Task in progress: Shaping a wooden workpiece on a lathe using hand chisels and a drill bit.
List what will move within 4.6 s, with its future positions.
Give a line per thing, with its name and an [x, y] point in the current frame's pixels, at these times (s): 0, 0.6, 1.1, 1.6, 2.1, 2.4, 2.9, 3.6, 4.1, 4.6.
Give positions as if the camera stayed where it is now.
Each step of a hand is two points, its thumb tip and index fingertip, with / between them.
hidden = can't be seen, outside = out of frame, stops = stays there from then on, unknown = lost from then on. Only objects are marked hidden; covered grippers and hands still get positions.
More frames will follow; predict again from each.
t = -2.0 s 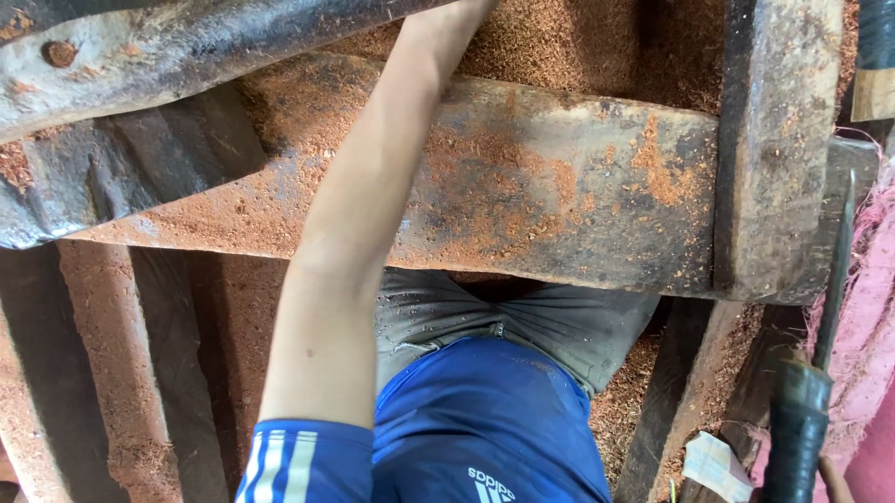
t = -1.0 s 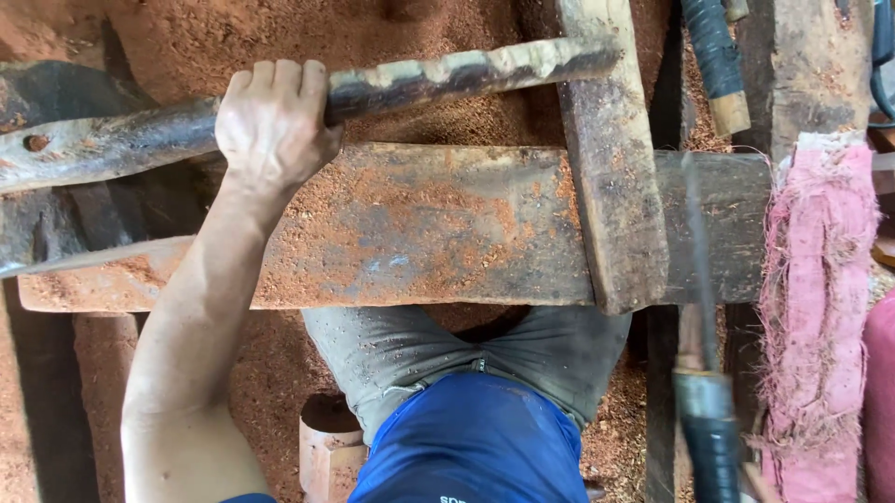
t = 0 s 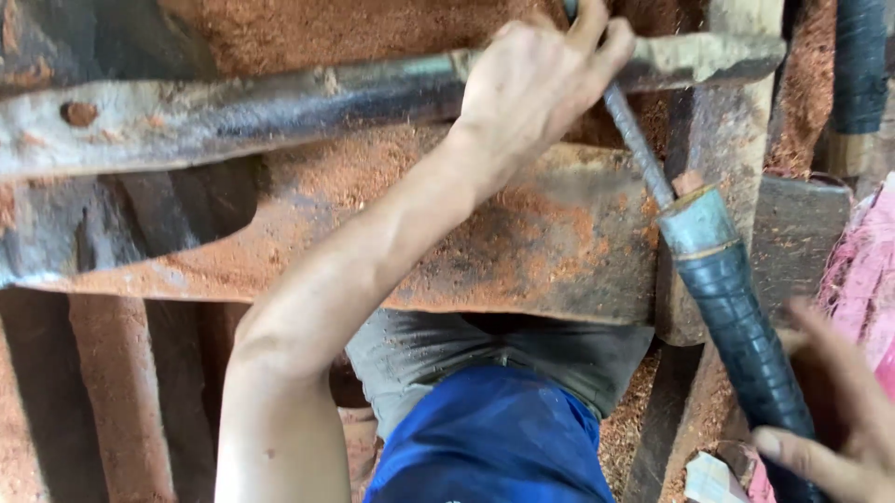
long chisel with black taped handle: [727, 300] [680, 265] [665, 255] [662, 254] [663, 240] [664, 235] [668, 237] [654, 245] [656, 245] [662, 240]
left hand: [530, 56]/[617, 2] [565, 52]/outside [569, 43]/outside [566, 41]/outside [571, 42]/[576, 0] [562, 45]/[571, 2] [551, 50]/[563, 12] [564, 46]/outside [565, 45]/outside [560, 49]/[572, 4]
right hand: [760, 438]/[807, 317] [673, 412]/[740, 308] [653, 393]/[712, 292] [654, 392]/[708, 289] [660, 383]/[710, 277] [668, 377]/[714, 272] [675, 380]/[715, 271] [643, 388]/[698, 293] [646, 388]/[696, 287] [655, 384]/[698, 281]

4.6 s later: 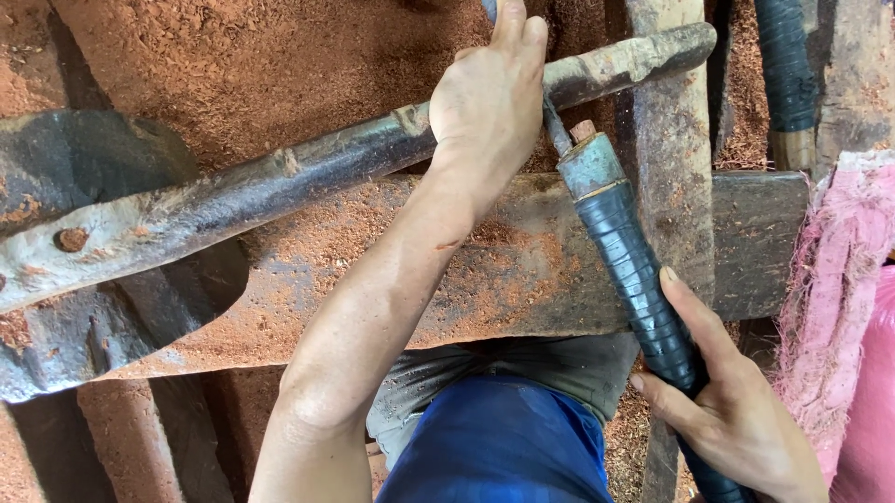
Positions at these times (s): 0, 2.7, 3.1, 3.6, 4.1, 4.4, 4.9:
long notched tool rest bar with three holes: [322, 165] [322, 165] [281, 154] [307, 151] stops
long chisel with black taped handle: [626, 251] hidden [762, 385] [725, 233] [683, 148] [667, 157] [678, 143]
left hand: [503, 79]/[506, 37] [426, 66]/[436, 26] [362, 172]/[265, 111] [405, 118]/[394, 50] [493, 32]/outside [490, 23]/outside [482, 22]/outside
right hand: [641, 388]/[668, 283] [778, 474]/[772, 404] [772, 413]/[759, 305] [673, 256]/[656, 136] [650, 188]/[573, 98] [629, 187]/[564, 90] [645, 170]/[571, 80]

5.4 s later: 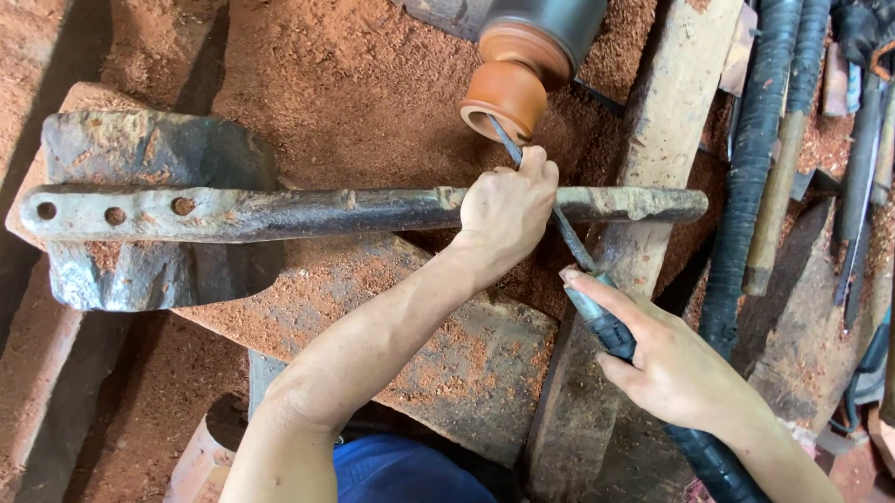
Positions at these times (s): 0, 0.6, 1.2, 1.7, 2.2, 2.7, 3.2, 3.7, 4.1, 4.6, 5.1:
long chisel with black taped handle: [629, 349] [612, 353] [629, 348] [624, 348] [610, 355] [607, 356] [623, 349] [641, 347] [620, 349] [609, 352] [623, 354]
right hand: [594, 360]/[567, 266] [573, 358]/[554, 265] [592, 354]/[563, 266] [594, 361]/[558, 270] [575, 361]/[548, 273] [570, 361]/[547, 271] [585, 356]/[555, 269] [596, 360]/[558, 273] [580, 359]/[551, 271] [561, 361]/[545, 269] [577, 358]/[553, 270]

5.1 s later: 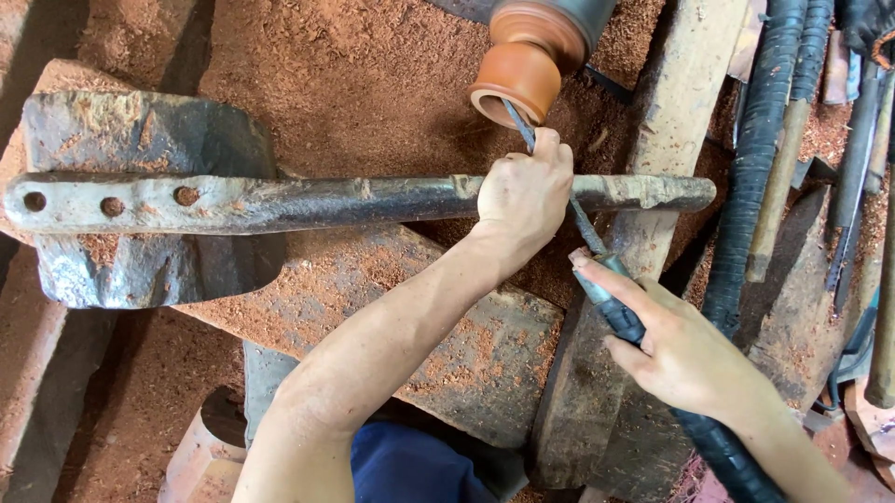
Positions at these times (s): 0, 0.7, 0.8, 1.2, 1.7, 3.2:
long chisel with black taped handle: [636, 338] outside outside outside [694, 399] [704, 332]
slender shiny steel tool: [853, 175] [853, 175] [853, 175] [853, 175] [853, 175] [853, 204]
left hand: [548, 179]/[543, 155] [495, 176]/[503, 148] [508, 153]/[522, 116] [526, 164]/[538, 143] [518, 149]/[541, 141] [377, 284]/[367, 246]
right hand: [601, 340]/[576, 252] outside outside outside/[718, 494] [800, 355]/[807, 312] [827, 318]/[834, 307]

